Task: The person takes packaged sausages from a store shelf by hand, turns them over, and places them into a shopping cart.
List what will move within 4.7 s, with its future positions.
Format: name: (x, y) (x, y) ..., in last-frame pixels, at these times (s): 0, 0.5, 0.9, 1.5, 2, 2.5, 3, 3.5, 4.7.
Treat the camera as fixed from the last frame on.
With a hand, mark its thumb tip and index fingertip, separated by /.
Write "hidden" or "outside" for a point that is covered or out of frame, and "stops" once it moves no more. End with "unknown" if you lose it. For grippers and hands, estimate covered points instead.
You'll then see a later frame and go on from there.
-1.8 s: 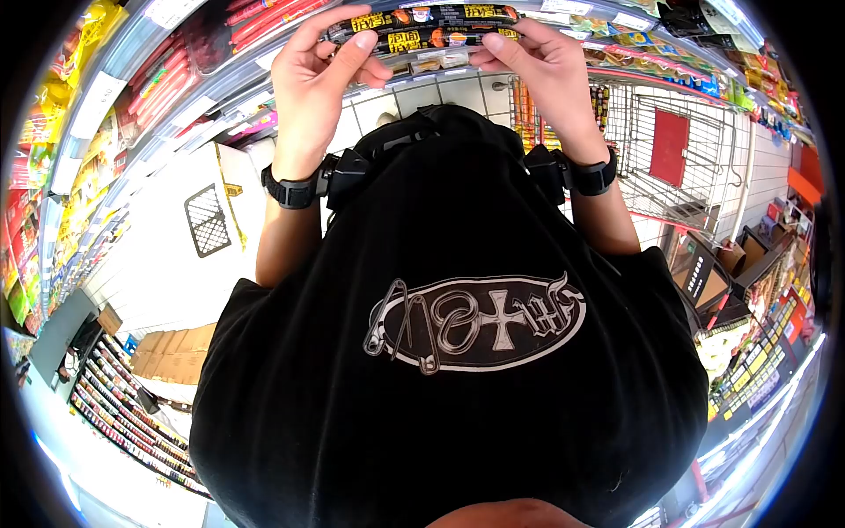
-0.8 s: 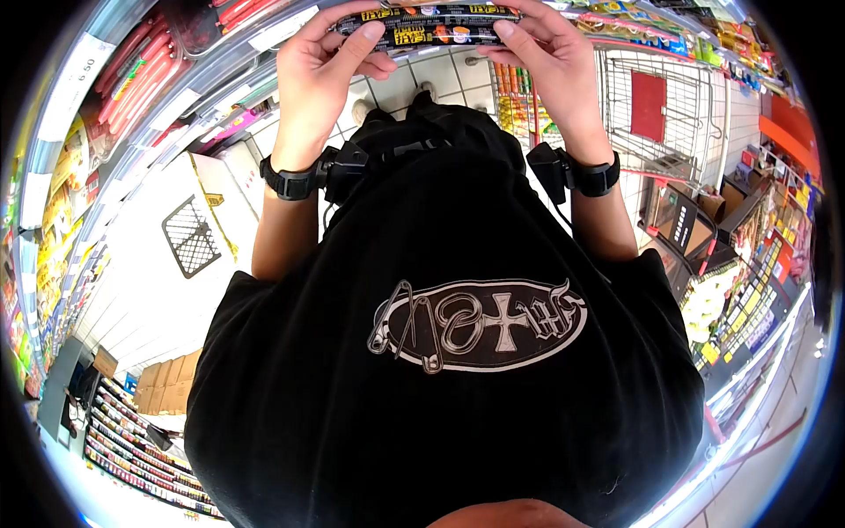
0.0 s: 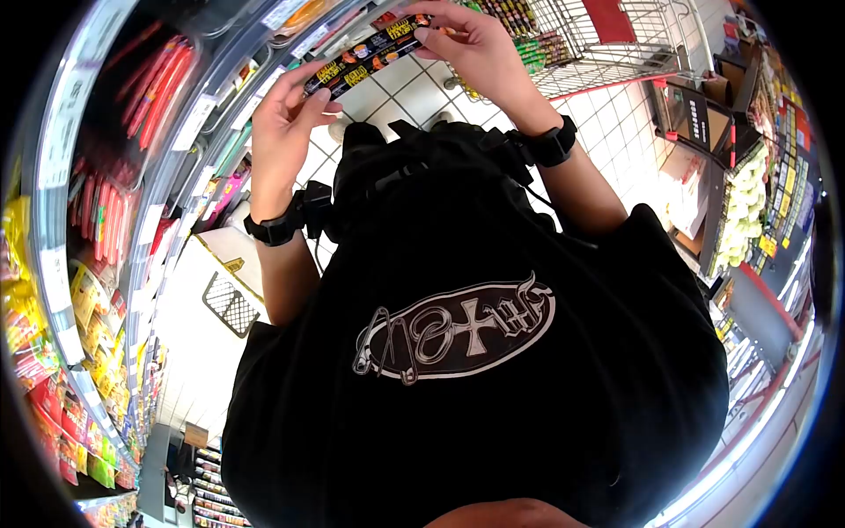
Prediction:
pair of black-wrapped sausages: (370, 55) (546, 63) (575, 57) (570, 43) (569, 38) (552, 54) (546, 59) (546, 60) hidden
left hand: (324, 86)/(322, 60) (512, 63)/(505, 46) (545, 56)/(534, 38) (560, 37)/(554, 26) (562, 41)/(554, 34) (547, 57)/(535, 49) (556, 55)/(542, 47) (556, 44)/(553, 46) (351, 121)/(345, 103)
right hand: (419, 36)/(404, 13) (577, 65)/(566, 47) (607, 60)/(598, 43) (607, 36)/(600, 29) (578, 36)/(574, 35) (560, 50)/(558, 51) (553, 56)/(545, 54) (554, 55)/(553, 60) outside

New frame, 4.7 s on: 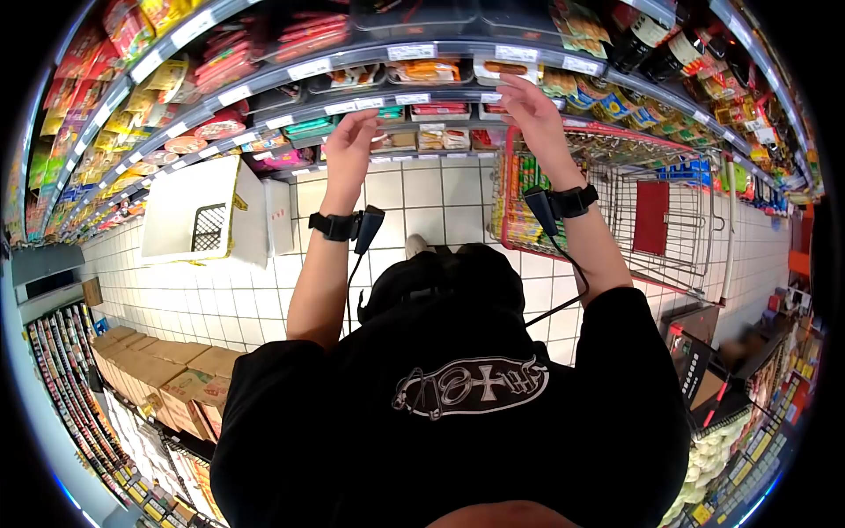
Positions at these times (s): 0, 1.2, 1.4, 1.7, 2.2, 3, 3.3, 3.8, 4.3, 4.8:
pair of black-wrapped sausages: hidden outside outside outside outside outside (364, 8) (318, 39) (368, 11) (407, 3)
left hand: (374, 116)/(380, 107) (394, 43)/(403, 39) (400, 40)/(403, 37) (429, 19)/(414, 15) (427, 35)/(413, 26) (396, 15)/(386, 17) (367, 50)/(362, 31) (342, 72)/(345, 52) (369, 52)/(377, 35) (394, 49)/(404, 42)
right hand: (505, 94)/(503, 74) (448, 40)/(435, 35) (449, 37)/(435, 33) (450, 29)/(435, 23) (449, 28)/(432, 23) (436, 4)/outside (400, 18)/(395, 11) (394, 54)/(394, 50) (430, 25)/(431, 13) (425, 37)/(419, 40)

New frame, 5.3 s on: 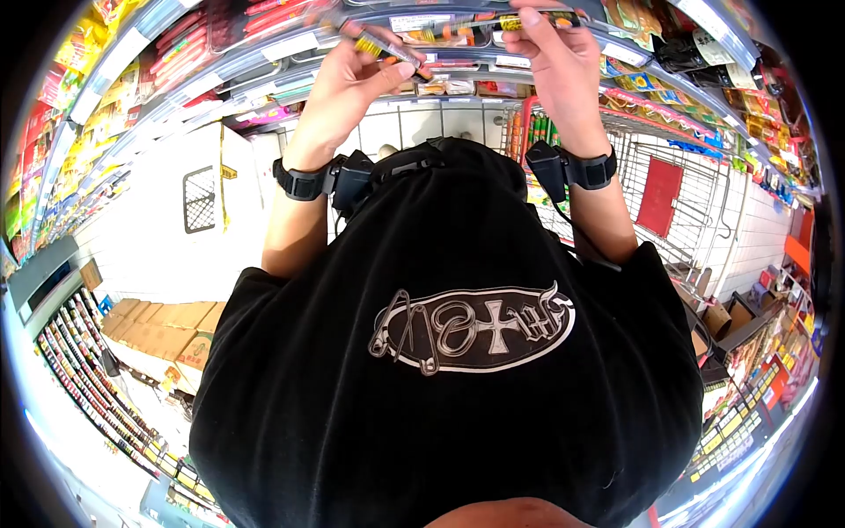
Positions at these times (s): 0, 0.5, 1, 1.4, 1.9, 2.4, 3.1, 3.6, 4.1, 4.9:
pair of black-wrapped sausages: (442, 34) (386, 40) (423, 48) (429, 47) (432, 38) (421, 45) (420, 49) (428, 44) stops
left hand: (409, 62)/(410, 40) (412, 53)/(413, 40) (358, 51)/(361, 29) (368, 50)/(368, 19) (367, 48)/(366, 23) (355, 66)/(349, 28) (352, 56)/(356, 32) (355, 53)/(359, 27) (354, 51)/(358, 24) (361, 52)/(365, 30)
right hand: (521, 17)/(516, 7) (441, 53)/(430, 26) (473, 54)/(461, 27) (484, 48)/(484, 29) (501, 41)/(502, 17) (491, 51)/(485, 25) (492, 54)/(483, 25) (506, 52)/(501, 24) stops

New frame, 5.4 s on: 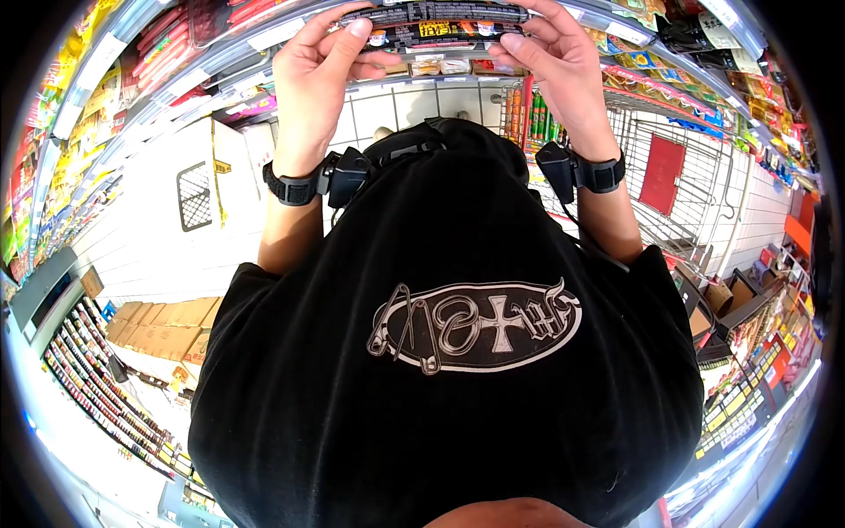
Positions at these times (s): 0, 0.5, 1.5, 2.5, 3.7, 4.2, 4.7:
right hand: (509, 36)/(507, 1) (507, 37)/(505, 5) (512, 27)/(505, 11) (519, 28)/(510, 12) (505, 33)/(490, 4) (506, 30)/(489, 8) (497, 41)/outside

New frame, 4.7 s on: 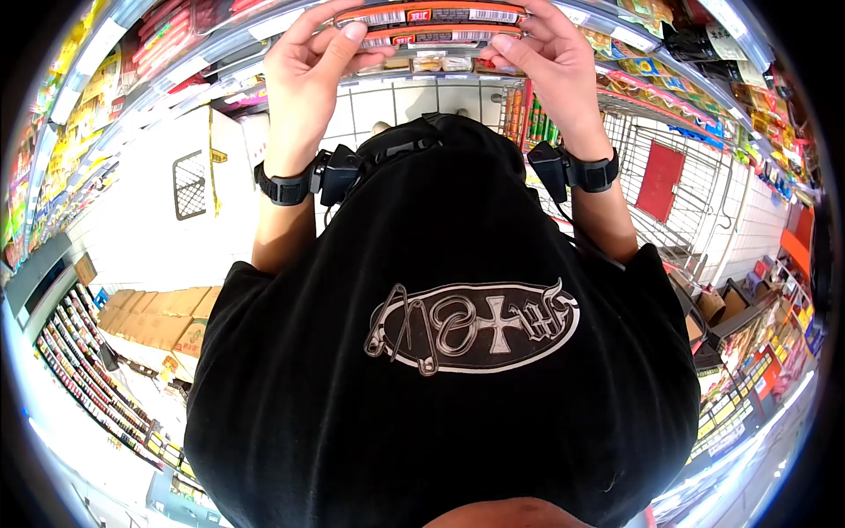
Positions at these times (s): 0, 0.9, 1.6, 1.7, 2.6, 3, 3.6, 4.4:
pair of black-wrapped sausages: (430, 22) (401, 31) (312, 66) (302, 71) (408, 80) (495, 101) (519, 181) (548, 201)
left hand: (351, 30)/(353, 6) (320, 33)/(332, 29) (258, 83)/(263, 59) (254, 91)/(258, 68) (340, 67)/(353, 56) (416, 82)/(421, 62) (462, 181)/(466, 152) (523, 193)/(527, 172)
right hand: (501, 38)/outside (472, 35)/(465, 14) (388, 33)/(377, 20) (371, 38)/(361, 27) (483, 83)/(483, 59) (571, 124)/(567, 91) (569, 186)/(571, 156) (584, 218)/(584, 198)

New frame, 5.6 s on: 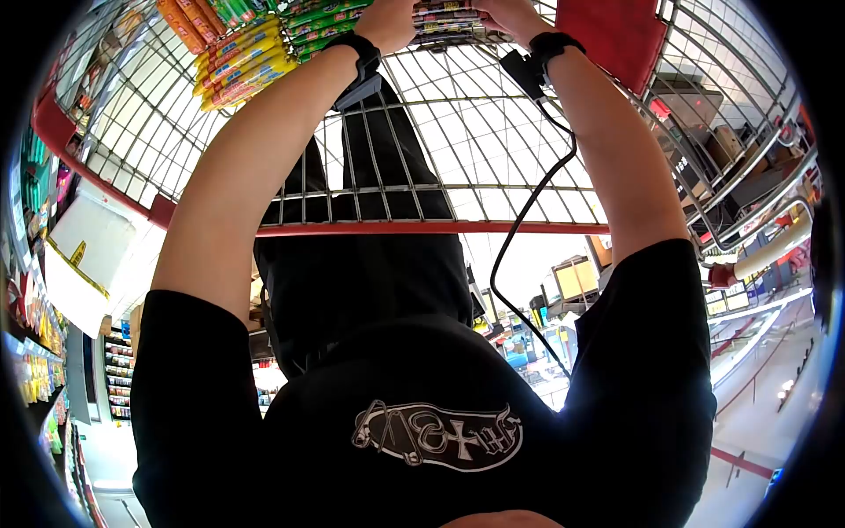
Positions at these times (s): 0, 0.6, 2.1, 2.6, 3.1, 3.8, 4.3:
pair of black-wrapped sausages: (446, 13) (451, 11) (451, 15) (452, 4) (387, 40) hidden hidden
left hand: (403, 20)/outside (406, 18)/outside (430, 14)/outside (425, 17)/outside (285, 18)/outside (87, 421)/(72, 419) unknown
right hand: (467, 1)/(469, 2) outside (471, 4)/(485, 9) outside/(489, 3) outside unknown

